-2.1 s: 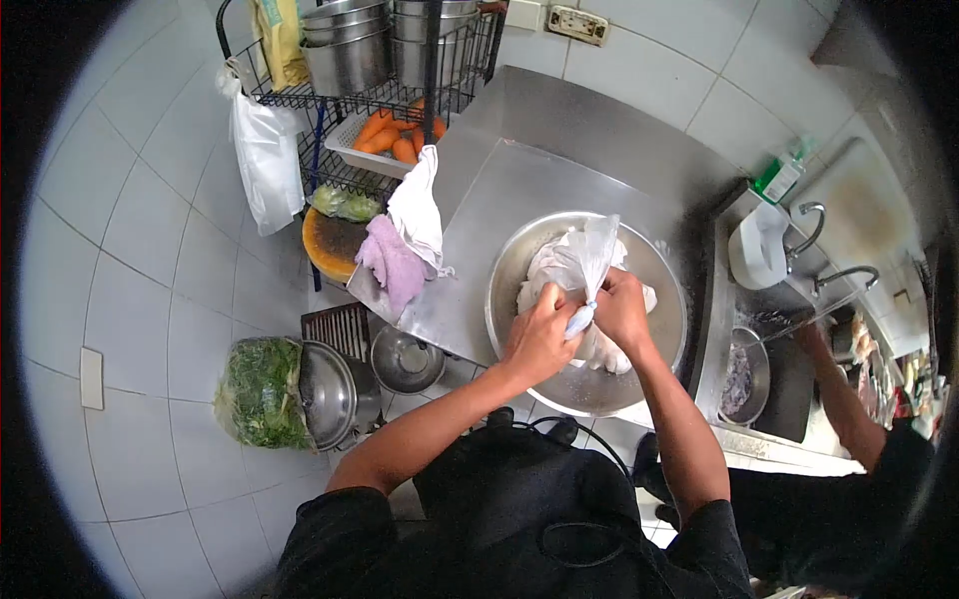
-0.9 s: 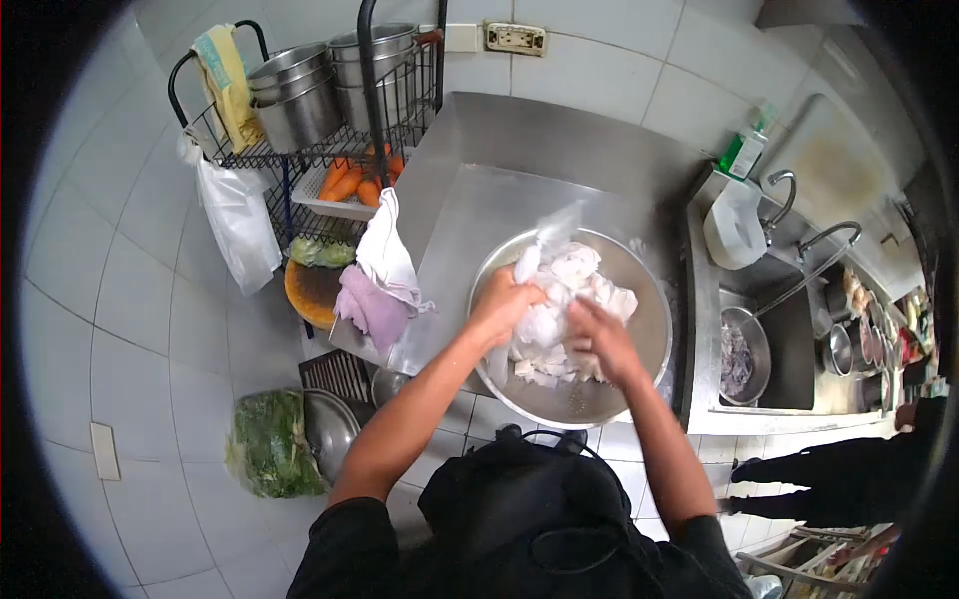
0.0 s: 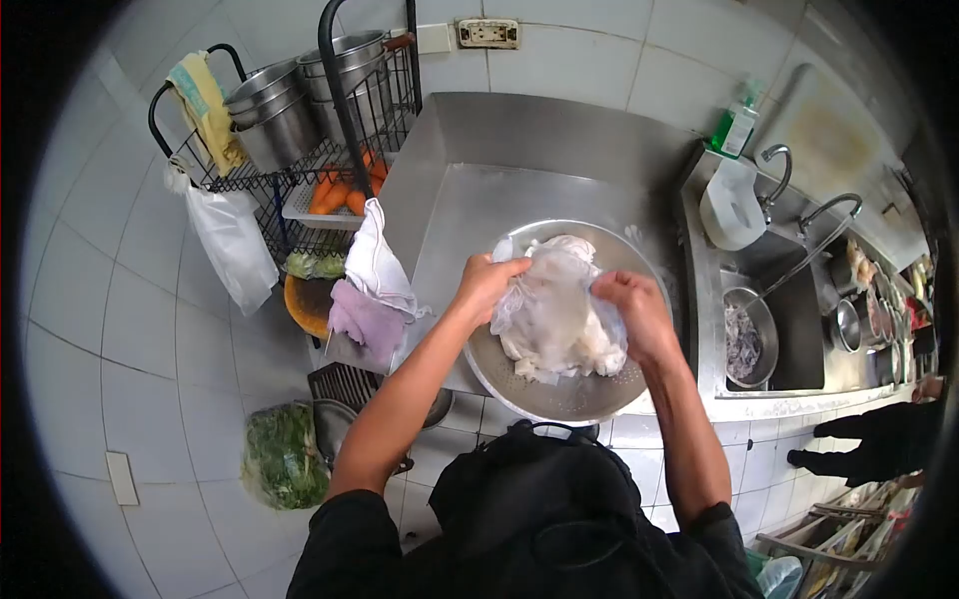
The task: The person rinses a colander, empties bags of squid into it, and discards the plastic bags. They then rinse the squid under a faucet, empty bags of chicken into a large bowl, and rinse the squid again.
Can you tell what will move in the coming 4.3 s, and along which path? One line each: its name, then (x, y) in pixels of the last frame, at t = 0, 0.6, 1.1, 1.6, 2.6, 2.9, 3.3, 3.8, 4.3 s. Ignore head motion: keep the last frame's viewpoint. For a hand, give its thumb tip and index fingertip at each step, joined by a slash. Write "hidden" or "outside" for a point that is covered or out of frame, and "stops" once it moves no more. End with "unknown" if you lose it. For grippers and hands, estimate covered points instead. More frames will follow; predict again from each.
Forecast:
clear plastic bag: (554, 299) (575, 301) (567, 279) (531, 314) (547, 246) (617, 306) (749, 372) (792, 561) hidden
left hand: (535, 263)/(533, 265) (552, 289)/(562, 253) (541, 260)/(546, 252) (532, 290)/(531, 304) (526, 236)/(522, 234) (628, 328)/(637, 292) (741, 399)/(746, 348) (780, 392)/(777, 391) (745, 349)/(736, 346)
right hand: (593, 287)/(587, 289) (575, 278)/(571, 285) (586, 308)/(603, 271) (579, 352)/(580, 324) (589, 266)/(568, 272) (634, 297)/(632, 283) (745, 375)/(749, 362) (795, 563)/(794, 561) (787, 543)/(787, 542)

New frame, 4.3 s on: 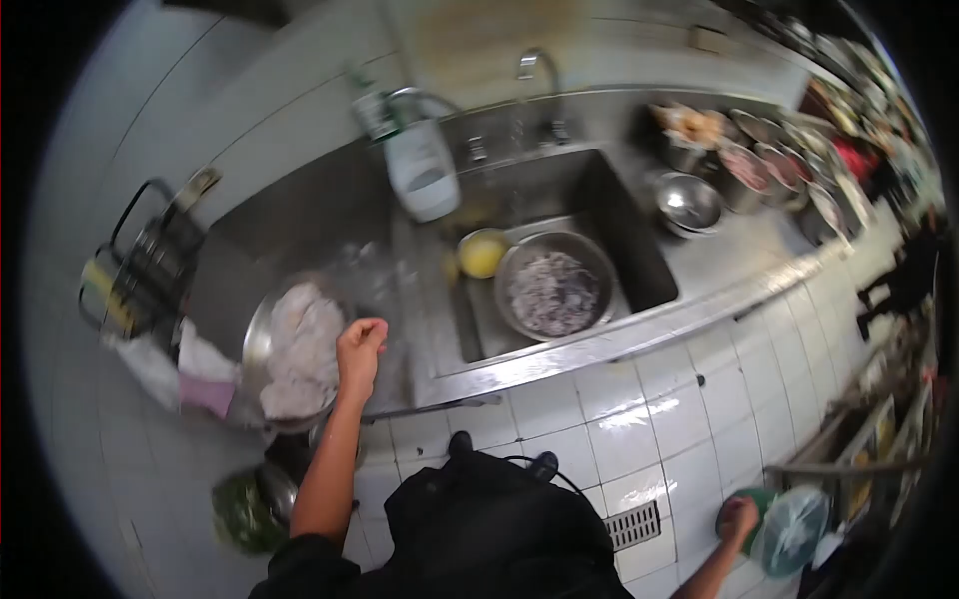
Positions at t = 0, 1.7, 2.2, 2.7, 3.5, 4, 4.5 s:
large steel colander of chicken: (298, 353) (298, 353) (298, 353) (298, 353) (309, 355) (371, 352) (464, 344)
small empty steel bowl: (688, 204) hidden (801, 225) stops

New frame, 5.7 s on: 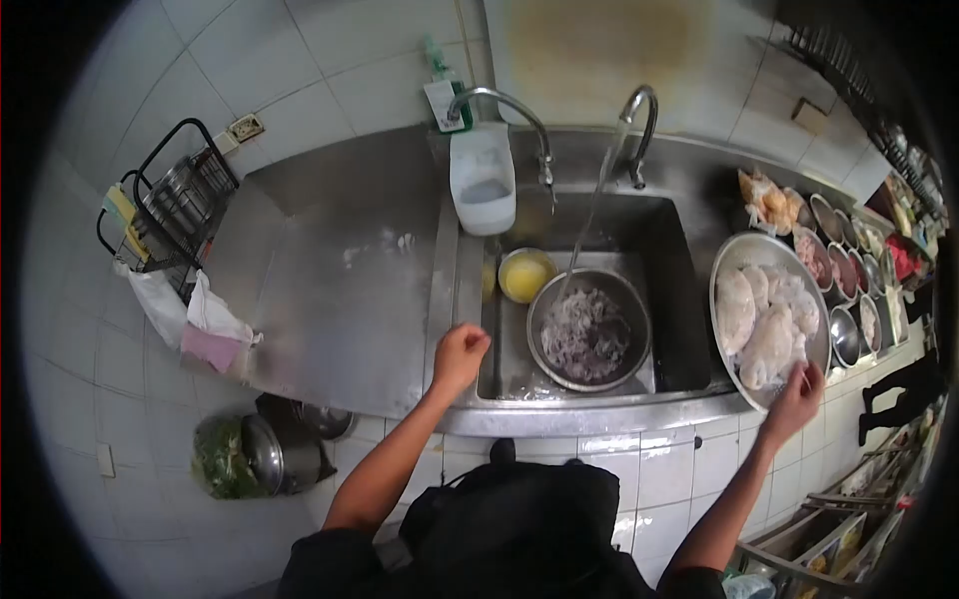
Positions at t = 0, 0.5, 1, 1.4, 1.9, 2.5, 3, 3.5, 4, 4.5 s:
tall gooseneck faucet: (647, 102) (657, 122) (679, 127) stops
left hand: (487, 339)/(482, 338) (476, 356)/(471, 348) (469, 361)/(468, 348) stops
right hand: (798, 363)/(806, 364) (638, 119)/(641, 117) (616, 187)/(619, 158) (570, 344)/(576, 301) (567, 333)/(563, 318) (562, 334)/(556, 304) (577, 333)/(580, 309) (558, 321)/(555, 303) (582, 337)/(574, 307) (580, 328)/(585, 300)

